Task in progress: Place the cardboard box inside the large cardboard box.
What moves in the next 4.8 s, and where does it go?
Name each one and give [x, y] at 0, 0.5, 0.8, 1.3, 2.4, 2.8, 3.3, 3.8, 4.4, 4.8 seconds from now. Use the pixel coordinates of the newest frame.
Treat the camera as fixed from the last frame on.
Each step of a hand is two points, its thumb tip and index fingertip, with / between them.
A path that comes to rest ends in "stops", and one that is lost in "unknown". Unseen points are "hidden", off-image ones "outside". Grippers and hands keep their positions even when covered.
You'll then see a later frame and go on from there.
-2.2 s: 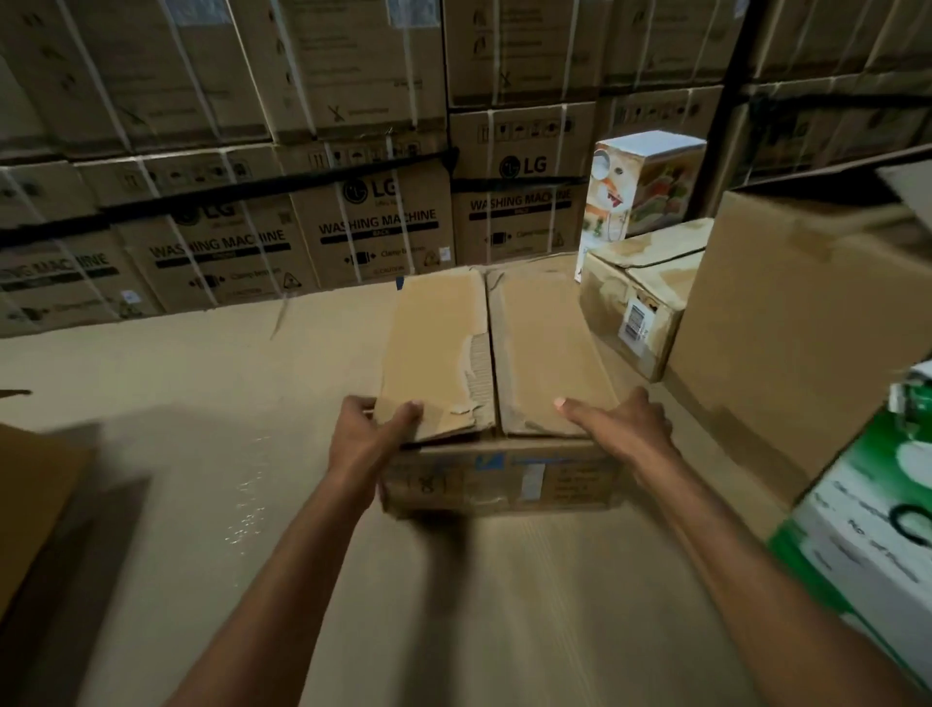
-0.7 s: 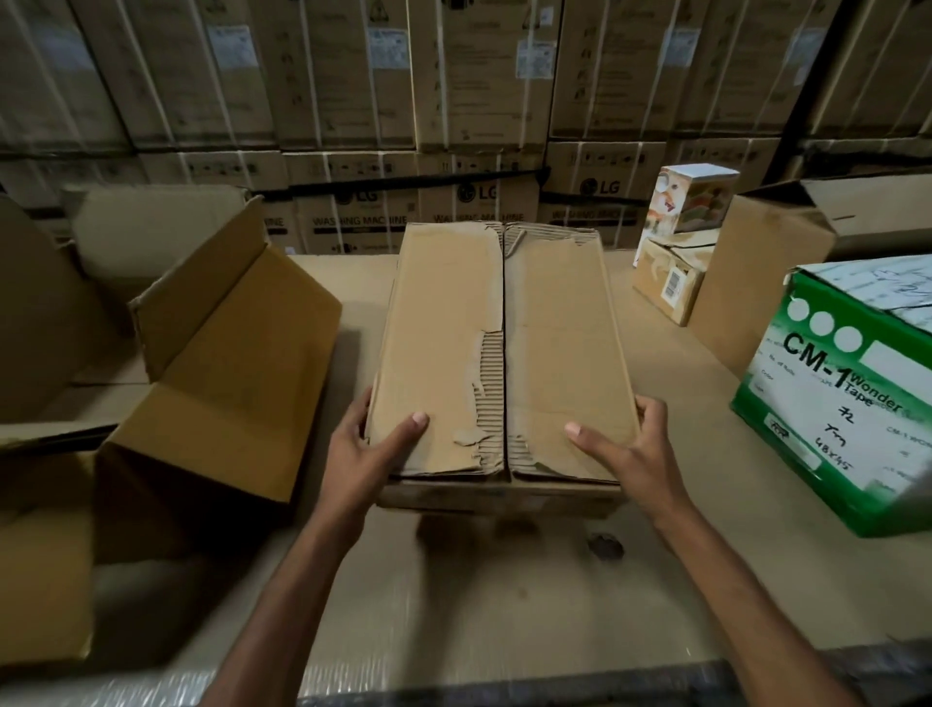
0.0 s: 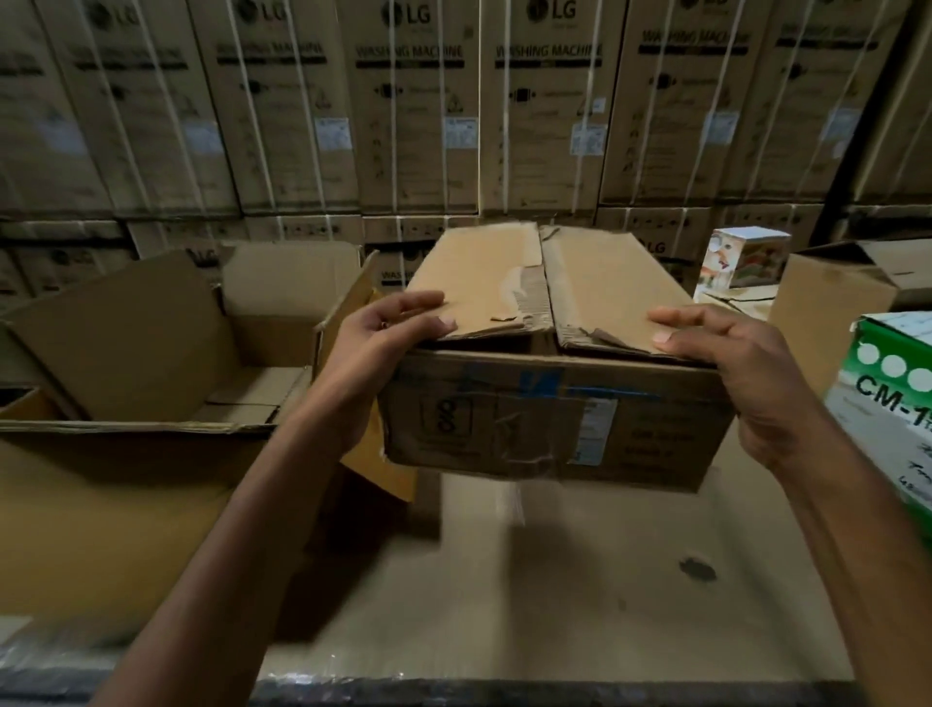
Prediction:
brown cardboard box with torn flaps and blue print: [550, 354] [311, 150] [227, 127] [106, 201] [226, 366] [197, 357] [173, 350] [196, 360] [213, 361] [231, 359]
left hand: [449, 315]/[448, 290] [173, 99]/[187, 77] [100, 100]/[114, 81] [2, 169]/[16, 160] [194, 389]/[224, 369] [169, 361]/[190, 354] [77, 337]/[84, 333] [87, 323]/[100, 324] [224, 377]/[261, 354] [239, 384]/[272, 371]
right hand: [658, 333]/[646, 312] [415, 117]/[420, 99] [315, 97]/[325, 79] [160, 177]/[183, 174] [248, 389]/[274, 381] [197, 359]/[200, 362] [141, 391]/[136, 363] [200, 398]/[192, 387] [239, 346]/[245, 344] [303, 335]/[303, 338]

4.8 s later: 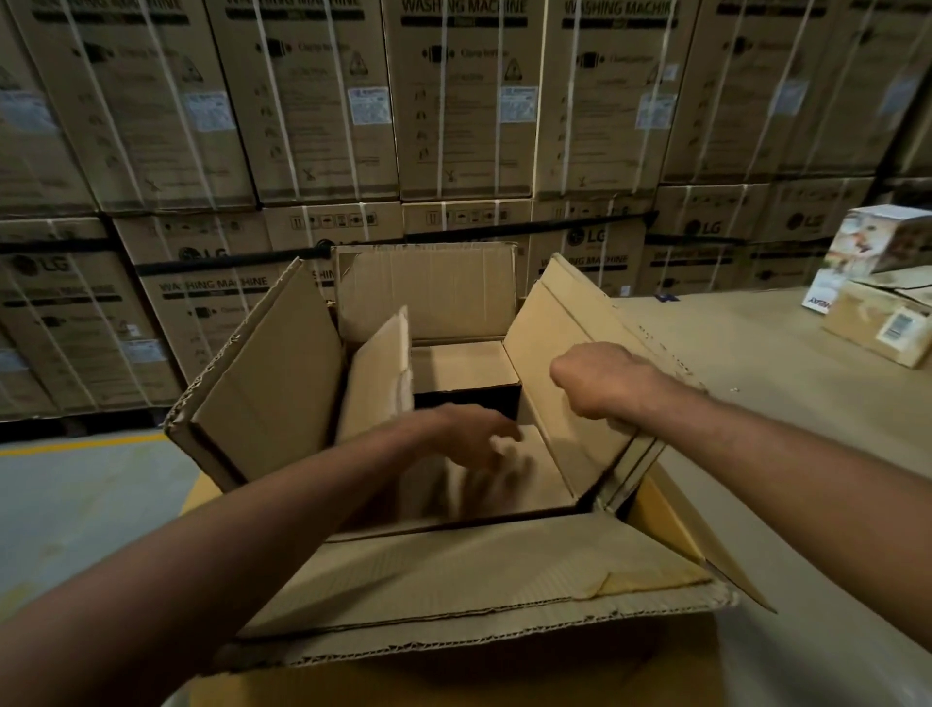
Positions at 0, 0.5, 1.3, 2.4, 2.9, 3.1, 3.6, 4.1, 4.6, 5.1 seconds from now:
brown cardboard box with torn flaps and blue print: [466, 423] [434, 427] [431, 457] [434, 449] [437, 442] [438, 445] [442, 454] [438, 452] [432, 453] [445, 422]
left hand: [499, 461]/[521, 434] [364, 448]/[359, 417] [339, 541]/[369, 514] [381, 329]/[384, 324] [339, 323]/[336, 309] [340, 332]/[332, 320] [371, 395]/[371, 374] [360, 432]/[359, 403] [355, 467]/[360, 435] [408, 479]/[407, 443]
right hand: [581, 385]/[567, 387] [475, 440]/[474, 435] [520, 523]/[495, 512] [482, 320]/[470, 329] [477, 357]/[463, 308] [483, 364]/[471, 309] [507, 387]/[511, 368] [527, 423]/[526, 403] [528, 474]/[532, 457] [501, 481]/[499, 445]

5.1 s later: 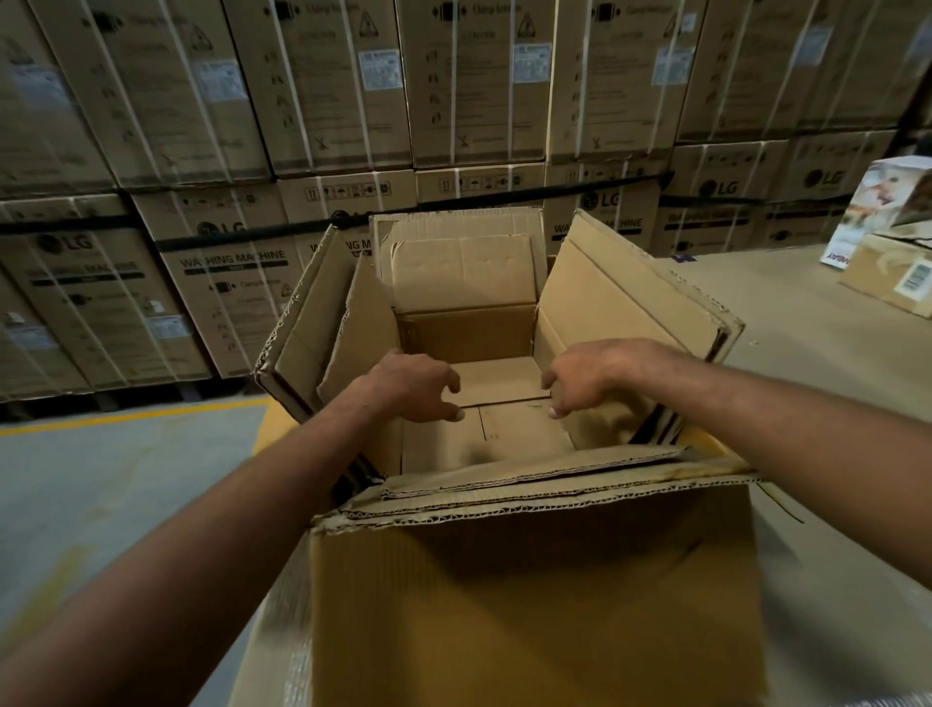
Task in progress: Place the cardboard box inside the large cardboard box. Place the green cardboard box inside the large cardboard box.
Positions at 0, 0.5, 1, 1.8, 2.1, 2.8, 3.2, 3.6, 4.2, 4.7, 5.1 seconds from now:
left hand: [466, 413]/[459, 385] [514, 404]/[501, 372] [633, 422]/[602, 392] outside outside outside outside outside outside outside outside
right hand: [550, 413]/[544, 384] [572, 418]/[551, 381] [657, 433]/[637, 400] outside outside outside outside outside outside outside outside

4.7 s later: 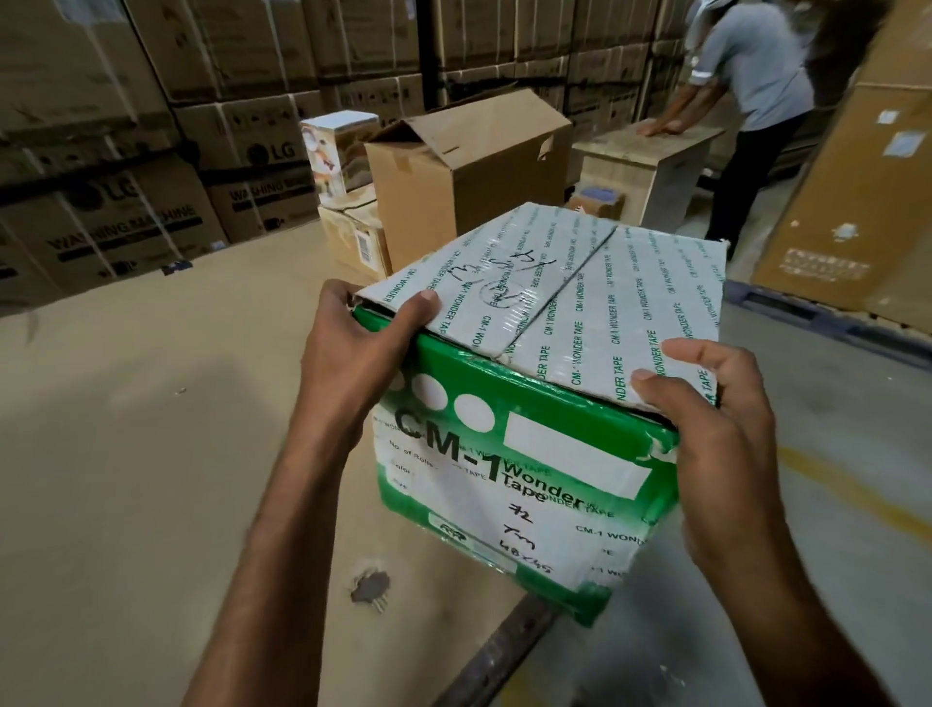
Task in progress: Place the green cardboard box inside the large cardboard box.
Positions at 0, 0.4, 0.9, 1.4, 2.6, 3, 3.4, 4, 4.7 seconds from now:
green and white CM-1 tape box: [539, 401] [417, 527] outside outside outside outside hidden hidden hidden
left hand: [433, 291]/[381, 302] [78, 513]/outside unknown
right hand: [637, 381]/[662, 352] [598, 575]/[621, 516] outside outside outside/[7, 603] outside unknown

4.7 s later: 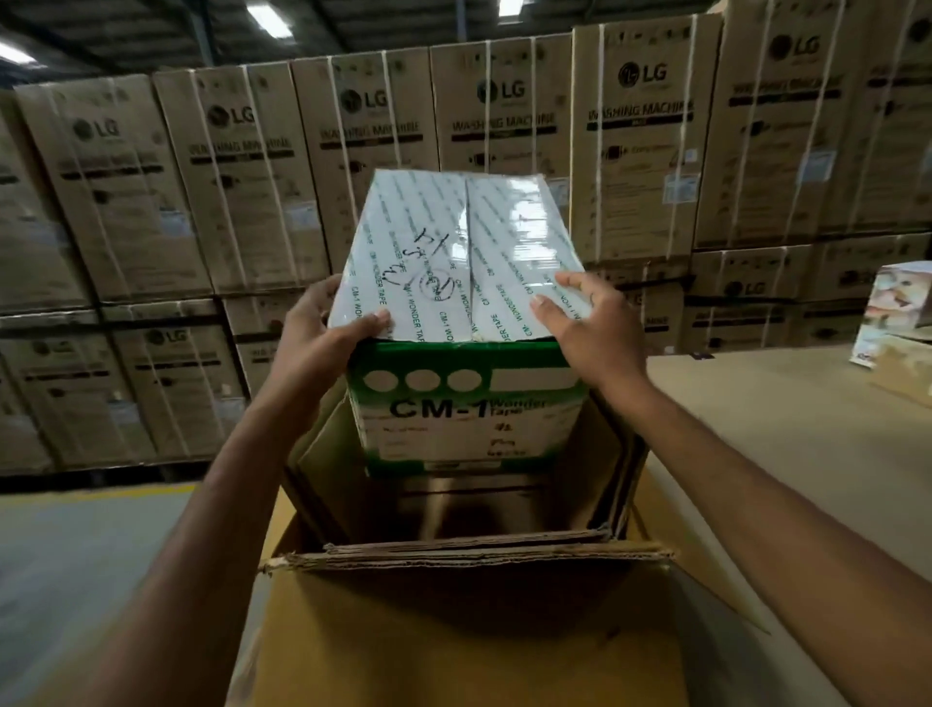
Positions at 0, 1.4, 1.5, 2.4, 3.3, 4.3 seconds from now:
green and white CM-1 tape box: [463, 328] [456, 434] [459, 435] [439, 434] [455, 430] [463, 434]
left hand: [386, 321]/[358, 288] [398, 414]/[375, 413] [401, 412]/[377, 414] [347, 353]/[324, 312] [463, 402]/[470, 410] [470, 403]/[459, 421]
right hand: [534, 298]/[551, 276] [500, 401]/[527, 402] [502, 403]/[530, 406] [387, 368]/[361, 354] [462, 394]/[458, 373] [518, 389]/[536, 410]

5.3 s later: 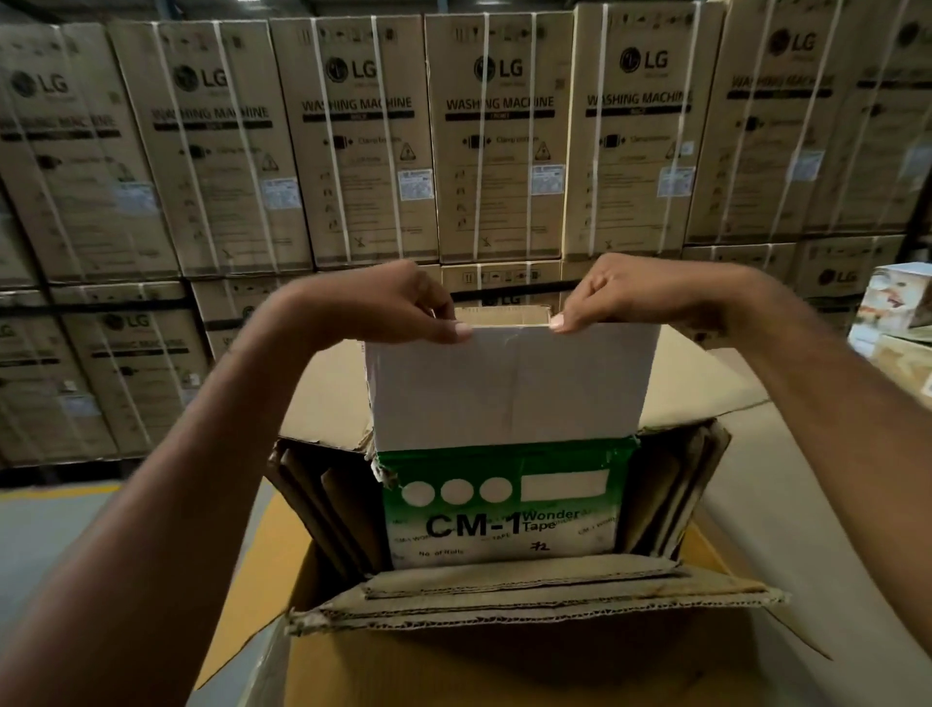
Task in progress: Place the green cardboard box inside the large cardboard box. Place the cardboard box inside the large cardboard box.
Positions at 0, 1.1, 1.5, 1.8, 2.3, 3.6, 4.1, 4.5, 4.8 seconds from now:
green and white CM-1 tape box: [502, 445] [494, 435] [489, 439] [483, 428] [487, 448] [500, 416] [500, 416] [500, 416] hidden
left hand: [472, 329]/[459, 344] [455, 444]/[453, 408] [457, 386]/[456, 327] [455, 341]/[451, 287] [435, 334]/[442, 316] [649, 439]/[623, 405] outside outside outside
right hand: [549, 328]/[564, 343] [515, 438]/[494, 398] [496, 372]/[487, 321] [501, 339]/[489, 284] [518, 340]/[506, 318] [689, 454]/[682, 429] outside outside outside

